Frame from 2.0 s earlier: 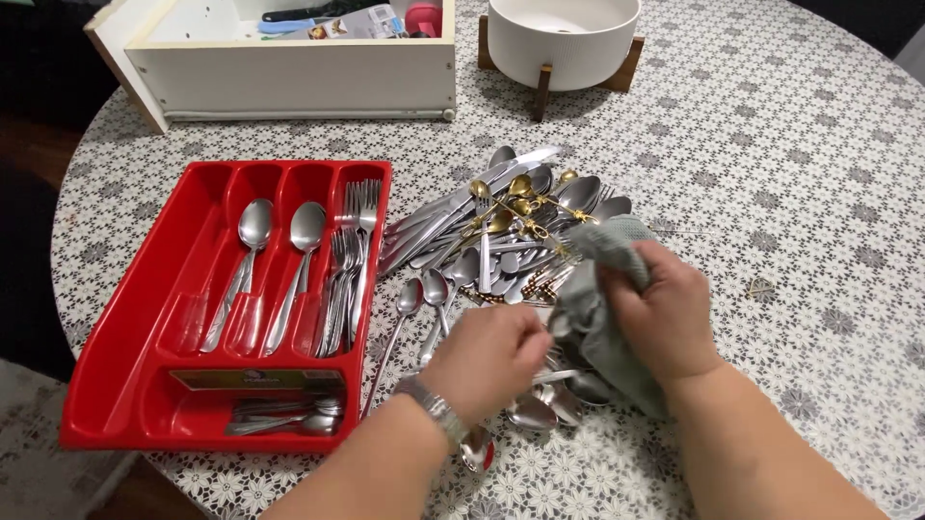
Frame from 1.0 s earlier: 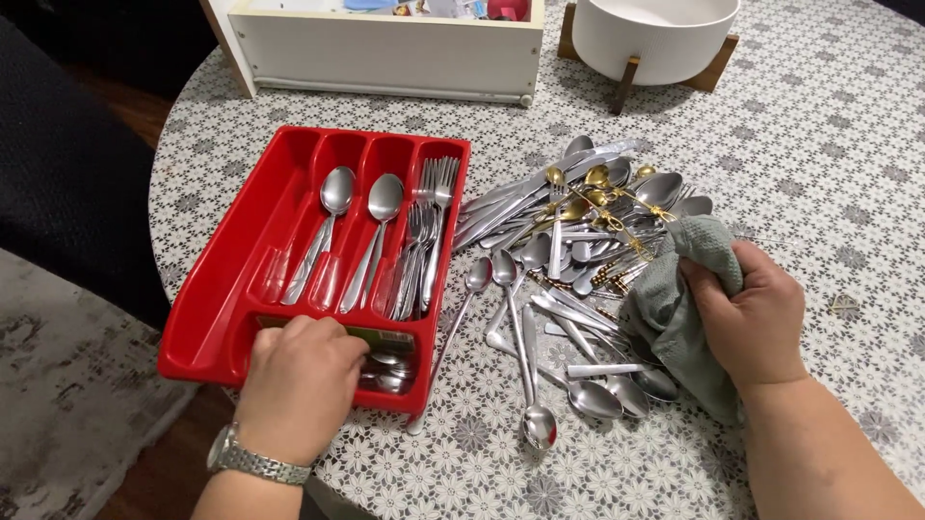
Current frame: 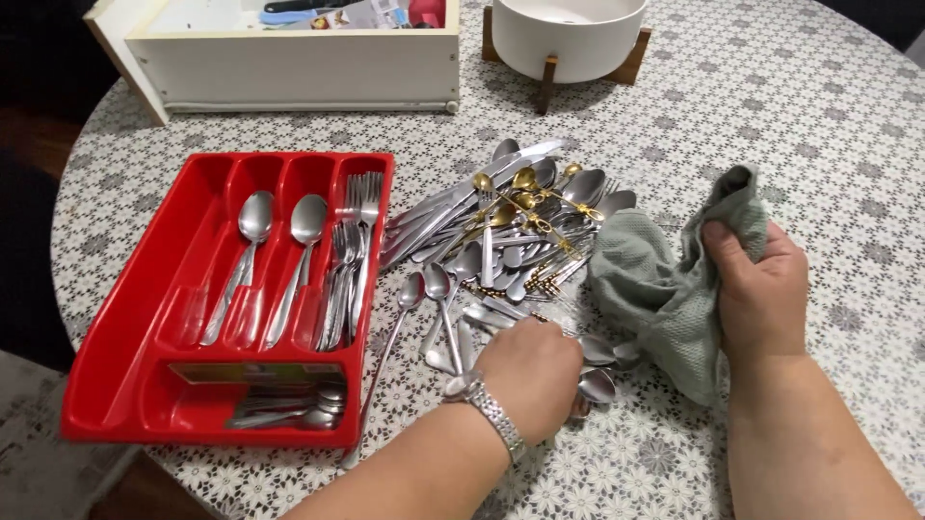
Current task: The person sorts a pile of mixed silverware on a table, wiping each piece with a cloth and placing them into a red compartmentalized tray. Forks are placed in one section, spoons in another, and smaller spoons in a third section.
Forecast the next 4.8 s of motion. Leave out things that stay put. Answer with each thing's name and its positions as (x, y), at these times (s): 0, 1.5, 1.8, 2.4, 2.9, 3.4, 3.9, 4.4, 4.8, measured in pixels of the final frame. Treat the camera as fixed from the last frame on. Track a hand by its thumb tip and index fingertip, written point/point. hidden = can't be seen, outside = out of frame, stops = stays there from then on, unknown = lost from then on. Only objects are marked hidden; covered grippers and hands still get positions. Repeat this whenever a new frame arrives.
gray-green cloth: (672, 289) (610, 330) (608, 314) (608, 317) (614, 314) stops
small silver spoon with a flat handle: (600, 357) hidden hidden (154, 365) hidden hidden hidden hidden hidden
small silver spoon with a round bowl: (464, 423) (464, 423) (464, 423) (464, 423) (464, 423) (464, 423) (464, 423) (483, 441) (494, 452)
left hand: (565, 385)/(557, 377) (570, 329)/(560, 360) (569, 335)/(573, 362) (135, 424)/(164, 409) (204, 430)/(199, 452) (301, 402)/(288, 406) (263, 405)/(267, 412) (487, 446)/(487, 452) (503, 419)/(506, 407)
right hand: (709, 227)/(711, 232) (571, 288)/(567, 274) (610, 257)/(605, 251) (617, 256)/(622, 240) (622, 256)/(625, 248) (626, 258)/(627, 251) (626, 258)/(628, 246) (631, 262)/(630, 257) (635, 259)/(631, 253)

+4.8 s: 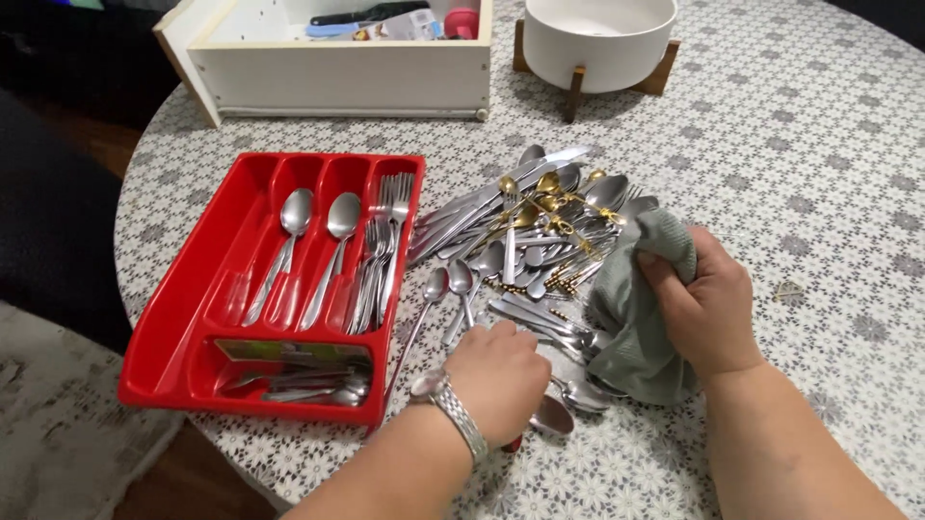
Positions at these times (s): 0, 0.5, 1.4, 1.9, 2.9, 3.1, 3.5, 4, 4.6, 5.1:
gray-green cloth: (636, 311) (635, 310) (630, 324) (632, 323) (659, 298) (688, 296) (692, 291) (619, 320) (640, 305) (630, 295)
small silver spoon with a round bowl: (515, 433) (590, 286) hidden hidden (268, 380) stops
left hand: (524, 402)/(527, 392) (586, 295)/(585, 296) (361, 350)/(368, 366) (154, 381)/(173, 403) (421, 367)/(437, 369) (541, 379)/(554, 382) (513, 366)/(540, 370) (566, 320)/(575, 313) (569, 317)/(563, 330) (571, 317)/(565, 331)
right hand: (654, 256)/(650, 251) (618, 250)/(607, 239) (638, 269)/(634, 264) (632, 268)/(630, 255) (686, 238)/(688, 239) (740, 227)/(732, 230) (749, 223)/(732, 231) (622, 254)/(614, 251) (576, 278)/(585, 270) (585, 273)/(591, 269)

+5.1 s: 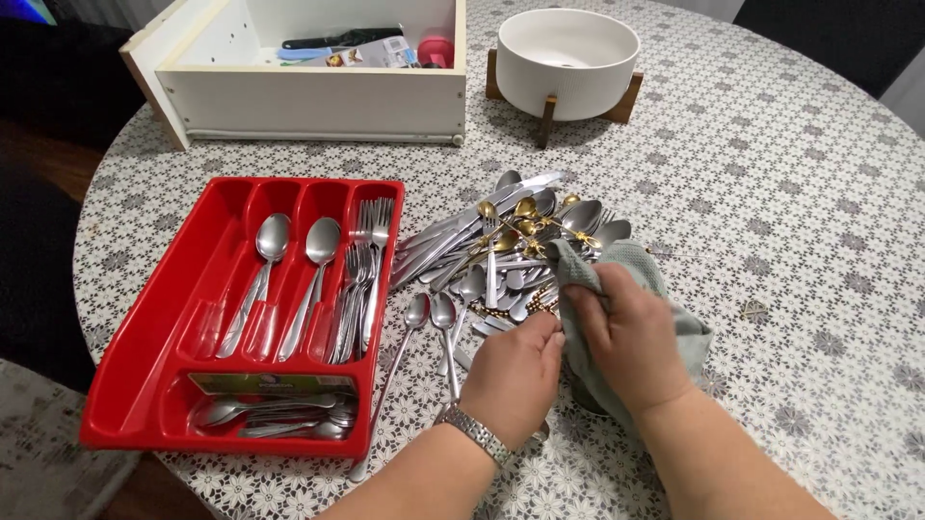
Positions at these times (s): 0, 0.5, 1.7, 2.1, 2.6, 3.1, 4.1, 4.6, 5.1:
gray-green cloth: (614, 318) (608, 328) (624, 338) (626, 338) (620, 338) (636, 344) (620, 327) (617, 341) (619, 352)
silver teaspoon: (508, 417) (508, 417) (508, 417) (508, 417) (508, 417) (528, 408) (545, 368) (553, 347) (569, 340)
left hand: (557, 340)/(551, 354) (541, 347)/(536, 364) (218, 383)/(229, 409) (245, 380)/(223, 414) (339, 392)/(325, 413) (493, 389)/(516, 389) (557, 337)/(552, 336) (542, 350)/(540, 362) (545, 361)/(555, 366)
right hand: (570, 296)/(575, 292) (569, 307)/(572, 298) (627, 283)/(633, 270) (621, 283)/(629, 267) (624, 279)/(632, 271) (649, 277)/(627, 264) (570, 301)/(575, 295) (604, 285)/(602, 278) (601, 287)/(603, 276)

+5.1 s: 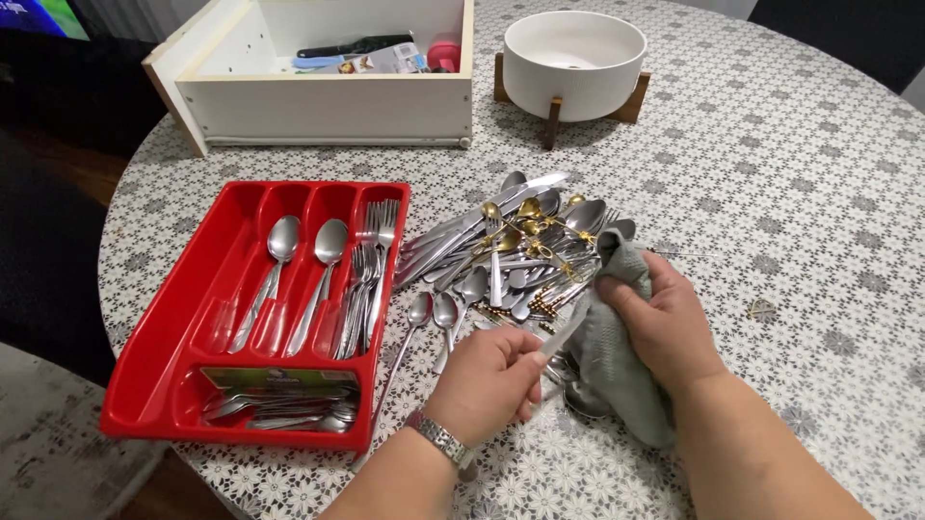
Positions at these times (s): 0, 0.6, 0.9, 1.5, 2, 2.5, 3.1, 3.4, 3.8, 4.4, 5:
gray-green cloth: (619, 350) (635, 331) (636, 328) (636, 331) (638, 334) (655, 311) (620, 362) (619, 348) (621, 348) (622, 345) (621, 336)
silver teaspoon: (564, 335) (368, 334) hidden hidden hidden hidden hidden hidden hidden hidden hidden
small silver spoon: (567, 387) (567, 387) (567, 387) (567, 387) (577, 393) (570, 306) (579, 332) (590, 333) (592, 328) (553, 324) (514, 319)
left hand: (543, 357)/(554, 362) (325, 342)/(333, 342) (283, 383)/(271, 380) (325, 400)/(329, 389) (555, 392)/(568, 384) (566, 326)/(565, 322) (566, 335)/(570, 347) (581, 342)/(593, 361) (579, 340)/(592, 358) (571, 337)/(581, 359) (496, 355)/(516, 337)
right hand: (600, 285)/(604, 274) (652, 267)/(642, 269) (648, 266)/(642, 252) (646, 271)/(640, 254) (650, 274)/(644, 262) (682, 242)/(636, 248) (580, 303)/(582, 291) (602, 284)/(598, 284) (611, 286)/(604, 288) (587, 304)/(581, 304) (639, 280)/(647, 292)

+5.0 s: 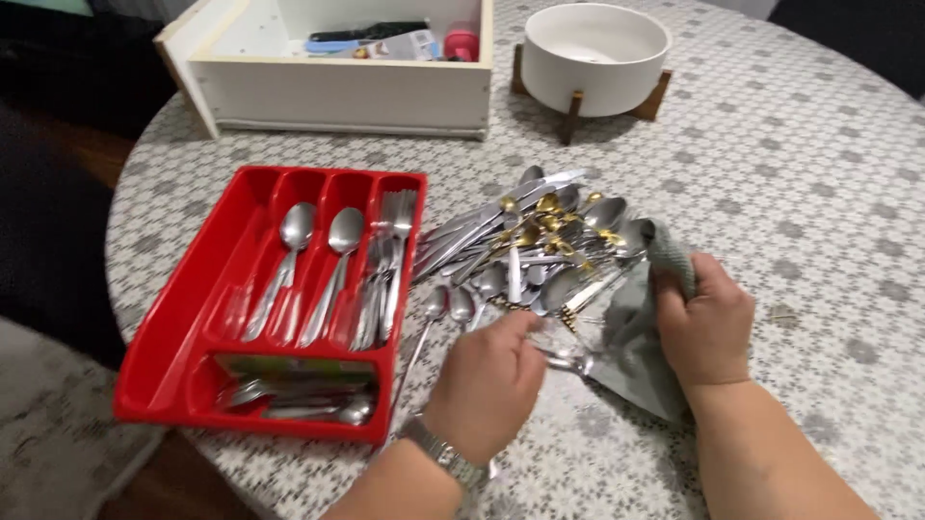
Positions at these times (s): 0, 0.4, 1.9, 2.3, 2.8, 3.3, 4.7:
gray-green cloth: (646, 329) (650, 331) (682, 312) (647, 356) stops
small silver spoon: (542, 306) (224, 370) hidden hidden hidden hidden hidden
small silver spoon: hidden hidden (595, 318) (601, 347) hidden hidden (257, 378)
left hand: (525, 341)/(543, 325) (220, 381)/(217, 383) (540, 338)/(554, 342) (597, 330)/(603, 354) (601, 329)/(598, 355) (603, 329)/(594, 353) (250, 381)/(244, 369)
right hand: (667, 274)/(675, 287) (669, 268)/(672, 271) (726, 236)/(685, 252) (612, 285)/(603, 283) (611, 279)/(610, 287) (607, 282)/(601, 275) (644, 282)/(650, 274)

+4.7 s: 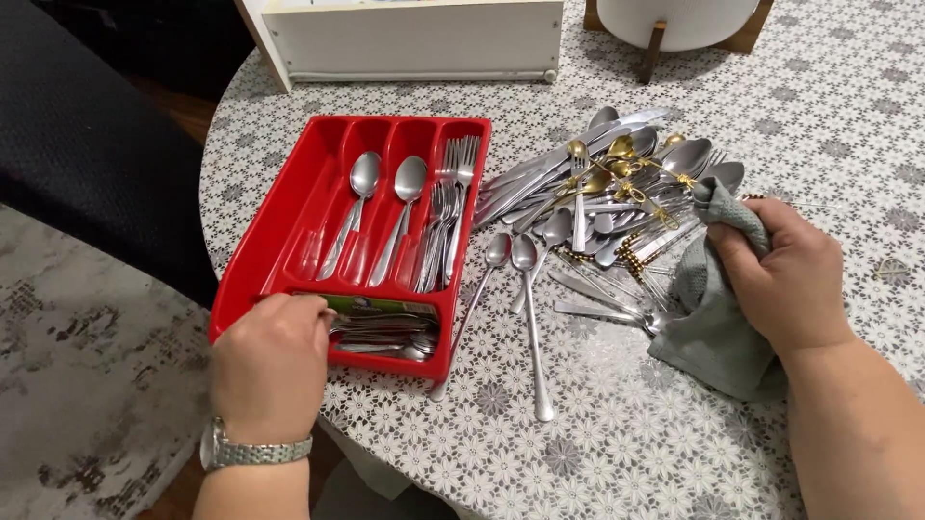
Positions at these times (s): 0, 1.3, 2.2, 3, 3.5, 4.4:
gray-green cloth: (715, 303) (712, 302) (792, 275) (730, 275) (721, 294) (720, 288)
small silver spoon: hidden hidden hidden (639, 249) (649, 255) (654, 263)
left hand: (325, 316)/(320, 305) (331, 339)/(309, 321) (603, 298)/(614, 299) (630, 267)/(626, 271) (627, 280)/(642, 283) (631, 282)/(649, 278)
right hand: (718, 231)/(726, 222) (716, 236)/(724, 224) (870, 180)/(815, 191) (742, 209)/(745, 173) (715, 217)/(704, 207) (735, 208)/(718, 203)

